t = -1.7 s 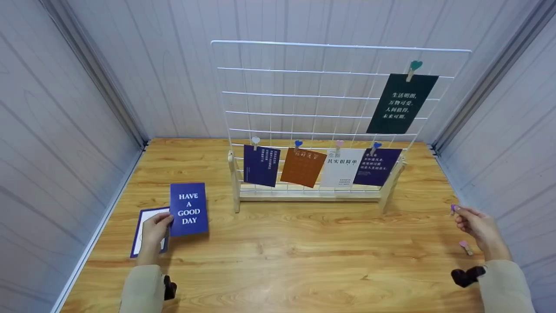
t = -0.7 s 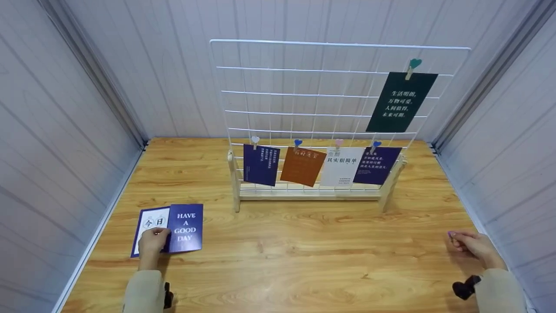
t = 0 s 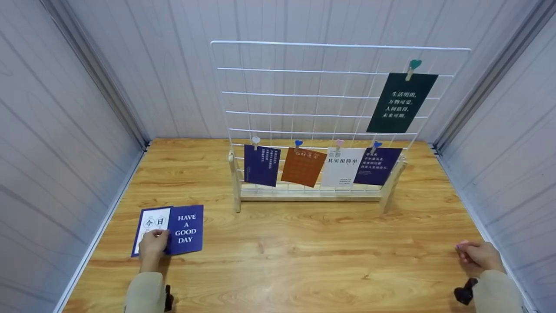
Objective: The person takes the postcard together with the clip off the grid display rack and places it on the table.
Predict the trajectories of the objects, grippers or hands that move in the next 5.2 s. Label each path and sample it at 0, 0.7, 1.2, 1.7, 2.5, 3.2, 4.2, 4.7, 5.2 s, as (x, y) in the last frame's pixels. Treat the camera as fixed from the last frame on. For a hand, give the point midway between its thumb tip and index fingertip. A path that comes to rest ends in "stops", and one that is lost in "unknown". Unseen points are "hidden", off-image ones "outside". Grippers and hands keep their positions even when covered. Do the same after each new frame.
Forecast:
purple heart clip: (458, 248) (463, 249) (467, 250) (468, 252) (468, 252) (468, 252) hidden hidden hidden
left hand: (162, 232) (162, 233) (161, 227) (168, 200) (186, 183) (203, 178) (253, 178) (268, 175) (290, 169)
right hand: (455, 248) (462, 246) (469, 242) (467, 222) (455, 202) (437, 191) (414, 180) (407, 173) (401, 156)

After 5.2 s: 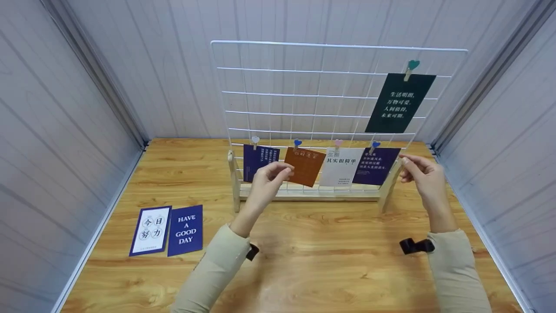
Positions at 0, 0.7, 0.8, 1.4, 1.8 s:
left hand: (289, 168) (315, 158) (318, 158) (333, 148) (342, 144)
right hand: (399, 156) (402, 131) (404, 126) (409, 103) (410, 88)

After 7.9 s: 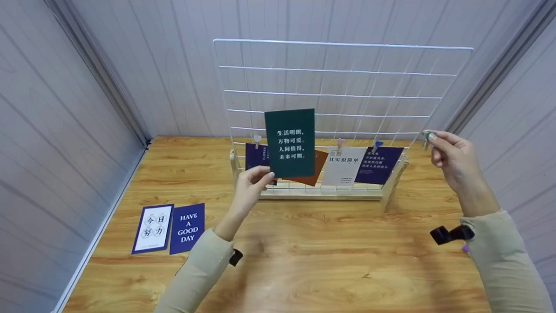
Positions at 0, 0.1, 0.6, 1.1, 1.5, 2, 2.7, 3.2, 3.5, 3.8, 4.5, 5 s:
dark green postcard: (290, 143) (286, 146) (265, 162) (238, 193) (228, 205) (224, 222) (222, 237) (226, 239) stops
green heart clip: (428, 137) (428, 141) (427, 165) (429, 196) (435, 206) (441, 216) (451, 228) (455, 246) (455, 251) (454, 253) stops
left hand: (271, 171) (267, 174) (248, 190) (221, 219) (210, 230) (205, 244) (205, 256) (204, 254) (204, 254) (203, 251) (206, 228) (217, 219)
right hand: (423, 134) (424, 139) (424, 161) (428, 192) (433, 203) (438, 214) (448, 224) (450, 244) (452, 253) (453, 254) (455, 239) (438, 223)

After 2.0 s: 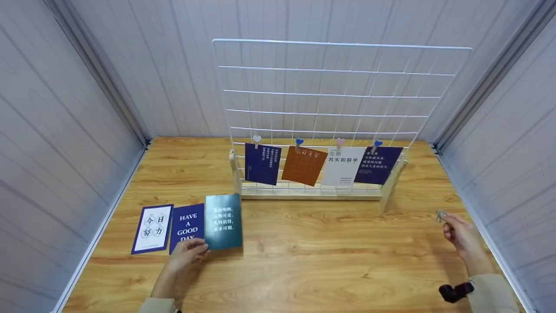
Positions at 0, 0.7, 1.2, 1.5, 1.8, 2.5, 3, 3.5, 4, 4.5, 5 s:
dark green postcard: (223, 222) (221, 237) (227, 239) stops
green heart clip: (440, 216) (451, 227) (454, 245) (454, 250) (453, 252) stops
left hand: (205, 244) (205, 256) (204, 255) (204, 254) (202, 252) (206, 228) (217, 219) (219, 219) (225, 218) (232, 215) (240, 215)
right hand: (437, 213) (447, 224) (449, 244) (452, 253) (452, 254) (454, 238) (437, 222) (421, 221) (406, 222) (392, 220) (375, 217)

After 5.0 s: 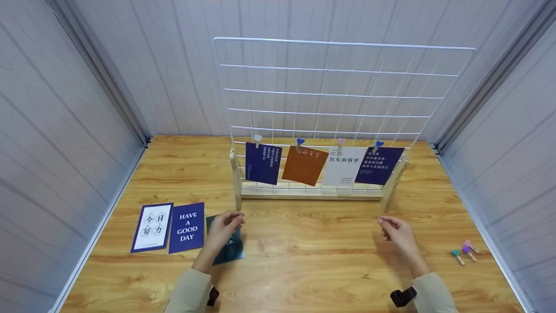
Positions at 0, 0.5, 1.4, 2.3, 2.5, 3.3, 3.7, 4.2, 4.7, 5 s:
left hand: (240, 214) (249, 211) (251, 187) (244, 170) (243, 167) (244, 163) (245, 161) (245, 164) stops
right hand: (375, 218) (357, 209) (331, 189) (304, 173) (297, 170) (270, 152) (265, 145) (261, 140) (255, 138) (255, 138)

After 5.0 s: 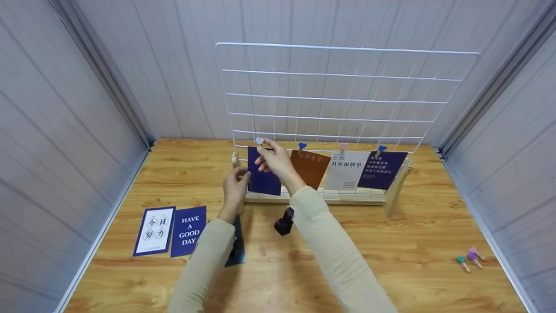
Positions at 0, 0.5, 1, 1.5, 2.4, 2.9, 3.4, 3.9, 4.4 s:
blue postcard with vertical text: (265, 172) (265, 171) (264, 171) (263, 173) (262, 176) (261, 182) (267, 194) (266, 210) (267, 222)
white heart clip: (260, 142) (260, 143) (259, 142) (260, 142) (259, 145) (272, 166) (294, 187) (314, 203) (333, 212)
left hand: (247, 170) (246, 170) (246, 170) (245, 173) (243, 176) (242, 184) (246, 196) (246, 211) (247, 222)
right hand: (257, 142) (256, 140) (256, 139) (256, 138) (255, 141) (267, 162) (289, 183) (310, 199) (329, 207)

